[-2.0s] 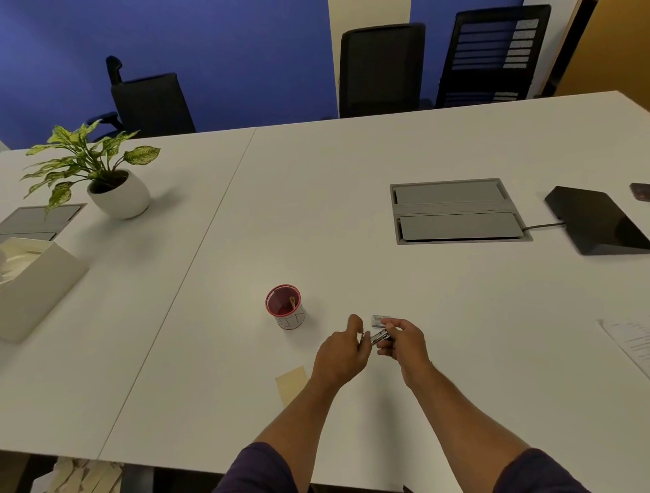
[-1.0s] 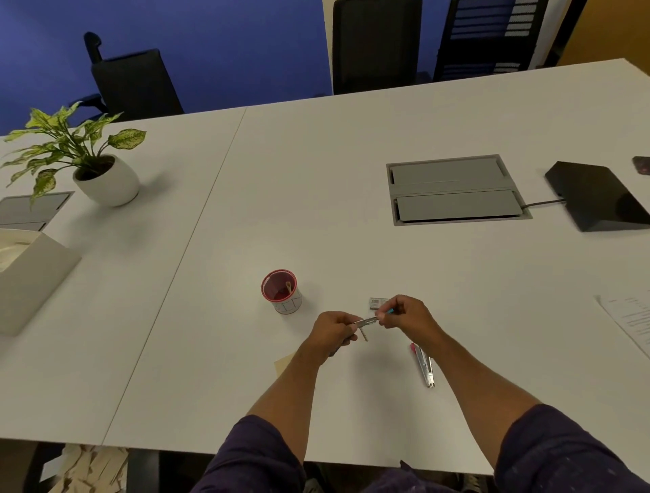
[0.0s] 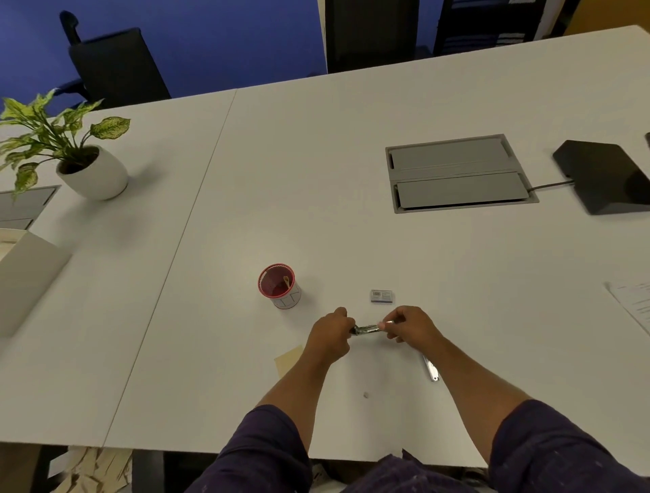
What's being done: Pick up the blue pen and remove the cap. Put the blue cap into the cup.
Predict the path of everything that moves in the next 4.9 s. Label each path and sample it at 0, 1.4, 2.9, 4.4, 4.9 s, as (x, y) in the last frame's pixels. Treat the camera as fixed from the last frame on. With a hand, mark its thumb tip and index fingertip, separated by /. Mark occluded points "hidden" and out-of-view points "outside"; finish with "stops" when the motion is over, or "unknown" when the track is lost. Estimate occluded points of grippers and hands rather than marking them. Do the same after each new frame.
blue and silver stapler: (367, 329) (360, 341) stops
tiny piece of staples: (366, 394) hidden (333, 334) (267, 281) hidden
left hand: (344, 334)/(350, 330) (368, 401)/(361, 393) (331, 333)/(333, 333) (276, 297)/(277, 293) (292, 294)/(290, 292)
right hand: (380, 327)/(388, 328) (377, 388)/(379, 391) (335, 333)/(333, 328) (288, 284)/(280, 280) (297, 289)/(295, 287)

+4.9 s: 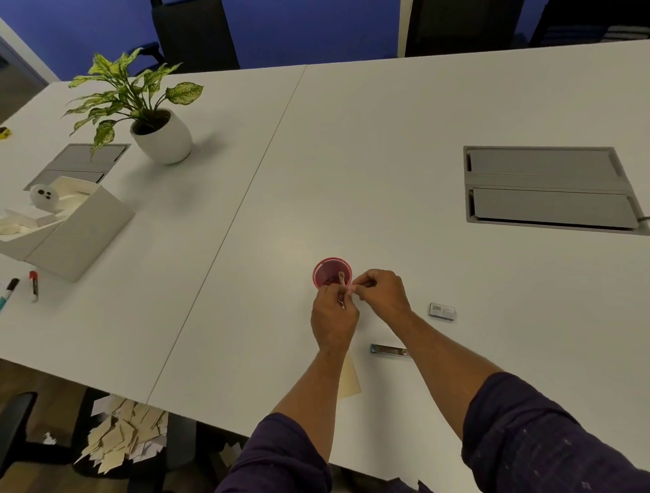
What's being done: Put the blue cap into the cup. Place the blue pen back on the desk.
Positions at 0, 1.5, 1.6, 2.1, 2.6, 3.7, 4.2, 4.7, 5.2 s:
small grey staple box: (442, 311) (448, 312) (449, 312) (443, 321) (432, 318) (432, 318) (430, 317) (429, 317) (428, 310)
left hand: (349, 294)/(347, 292) (436, 329)/(441, 300) (435, 330)/(442, 303) (424, 329)/(436, 323) (411, 324)/(422, 310) (410, 323)/(420, 312) (409, 324)/(422, 310) (413, 321)/(422, 308) (414, 315)/(422, 306)
right hand: (355, 290)/(354, 287) (459, 317)/(459, 306) (462, 321)/(455, 322) (456, 328)/(446, 319) (445, 328)/(444, 319) (459, 323)/(462, 325) (452, 327)/(452, 327) (445, 326)/(447, 327) (436, 317)/(436, 315)

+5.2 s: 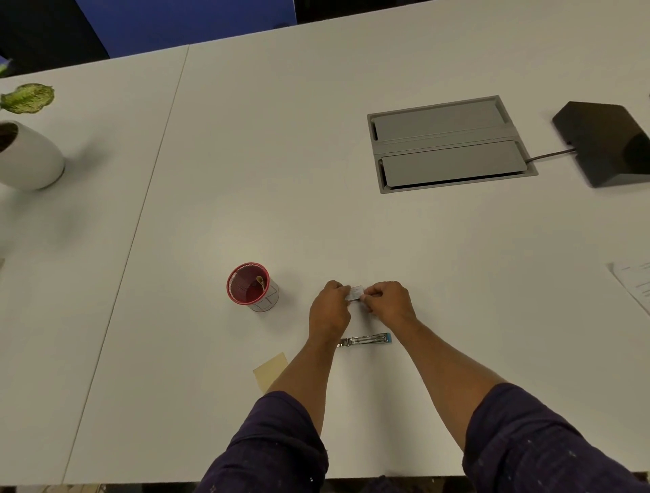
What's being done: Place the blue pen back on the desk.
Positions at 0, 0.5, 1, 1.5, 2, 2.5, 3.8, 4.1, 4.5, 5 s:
blue and silver stapler: (356, 341) (356, 341) (356, 344) (367, 349) (366, 343) (365, 339) (361, 335) (359, 335) (358, 334) (361, 325)
left hand: (343, 303)/(349, 291) (337, 333)/(338, 312) (330, 372)/(339, 361) (333, 362)/(355, 335) (335, 366)/(358, 334) (335, 362)/(358, 332) (328, 363)/(349, 335) (328, 363)/(350, 331) (330, 362)/(349, 332) (322, 359)/(342, 324)
right hand: (363, 299)/(363, 297) (374, 314)/(375, 310) (373, 342)/(373, 335) (389, 349)/(381, 344) (379, 345)/(378, 338) (375, 344)/(372, 339) (374, 339)/(368, 334) (366, 340)/(359, 334) (368, 342)/(360, 334) (402, 323)/(402, 312)

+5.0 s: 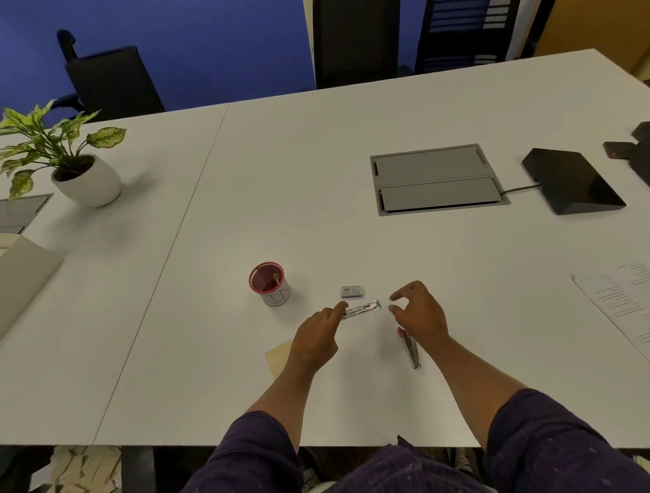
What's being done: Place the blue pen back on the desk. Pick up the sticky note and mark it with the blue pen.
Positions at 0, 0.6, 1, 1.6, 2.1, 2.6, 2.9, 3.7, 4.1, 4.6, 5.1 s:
blue and silver stapler: (357, 310) (369, 315) (362, 330) (360, 328) (365, 326) (367, 335) (368, 332) (358, 331) (354, 333) (330, 337) (306, 366)
left hand: (324, 336)/(342, 306) (332, 337)/(355, 316) (351, 325)/(342, 322) (377, 345)/(362, 334) (366, 340)/(369, 334) (369, 344)/(379, 342) (372, 338)/(378, 337) (368, 348)/(353, 343) (360, 345)/(361, 346) (318, 356)/(320, 337) (293, 365)/(278, 340)
right hand: (391, 309)/(391, 301) (379, 327)/(376, 310) (385, 335)/(384, 328) (367, 327)/(373, 335) (357, 322)/(363, 322) (356, 324)/(382, 332) (358, 320)/(380, 328) (355, 329)/(356, 334) (348, 332)/(359, 338) (330, 342)/(334, 339) (311, 377)/(300, 360)

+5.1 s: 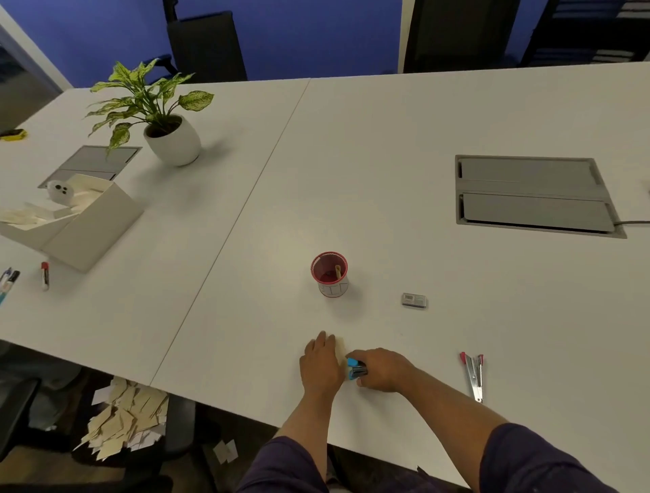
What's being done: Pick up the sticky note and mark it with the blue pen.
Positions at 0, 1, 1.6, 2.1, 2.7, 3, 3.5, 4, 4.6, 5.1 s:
blue and silver stapler: (355, 368) (373, 390) (386, 398) (394, 359) (426, 323) (422, 340) (426, 343) (442, 337) (439, 331) (437, 332)
yellow sticky note: (339, 354) (352, 385) (363, 386) (372, 367) (405, 338) (401, 337) (397, 341) (396, 333) (407, 344) (405, 347)
left hand: (343, 363)/(330, 333) (349, 376)/(326, 361) (357, 383)/(343, 368) (372, 374)/(369, 369) (394, 361)/(402, 356) (400, 357)/(412, 343) (392, 354)/(398, 347) (389, 347)/(394, 339) (397, 355)/(402, 350) (397, 352)/(399, 353)
right hand: (361, 380)/(350, 359) (381, 401)/(359, 371) (398, 409)/(368, 367) (389, 373)/(387, 357) (422, 330)/(421, 323) (432, 351)/(427, 346) (411, 359)/(410, 342) (420, 335)/(429, 342) (419, 337)/(429, 342) (418, 338)/(423, 342)

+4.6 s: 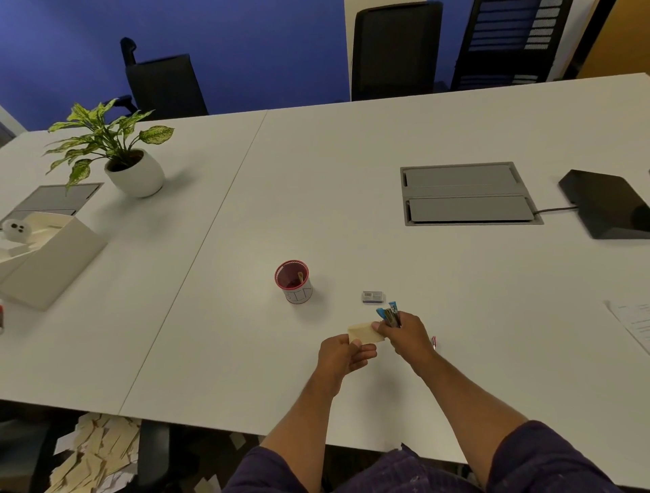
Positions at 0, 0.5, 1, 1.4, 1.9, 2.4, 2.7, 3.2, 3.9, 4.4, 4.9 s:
yellow sticky note: (366, 333) (364, 337) (363, 334) (362, 334) (361, 331) (364, 330) (366, 330) (364, 321) (360, 323) (357, 319) (357, 317)
left hand: (356, 343)/(362, 339) (356, 341)/(359, 343) (356, 339)/(360, 341) (360, 334)/(362, 337) (355, 327)/(354, 326) (359, 330)/(359, 327) (361, 327)/(361, 327) (352, 324)/(356, 320) (359, 319)/(358, 317) (361, 321)/(357, 318) (355, 316)/(352, 314)
right hand: (374, 324)/(382, 327) (373, 325)/(378, 329) (369, 321)/(379, 331) (370, 324)/(373, 327) (369, 315)/(376, 330) (369, 315)/(376, 326) (371, 312)/(376, 319) (377, 310)/(380, 319) (380, 305)/(384, 322) (371, 318)/(375, 318) (359, 329)/(369, 333)

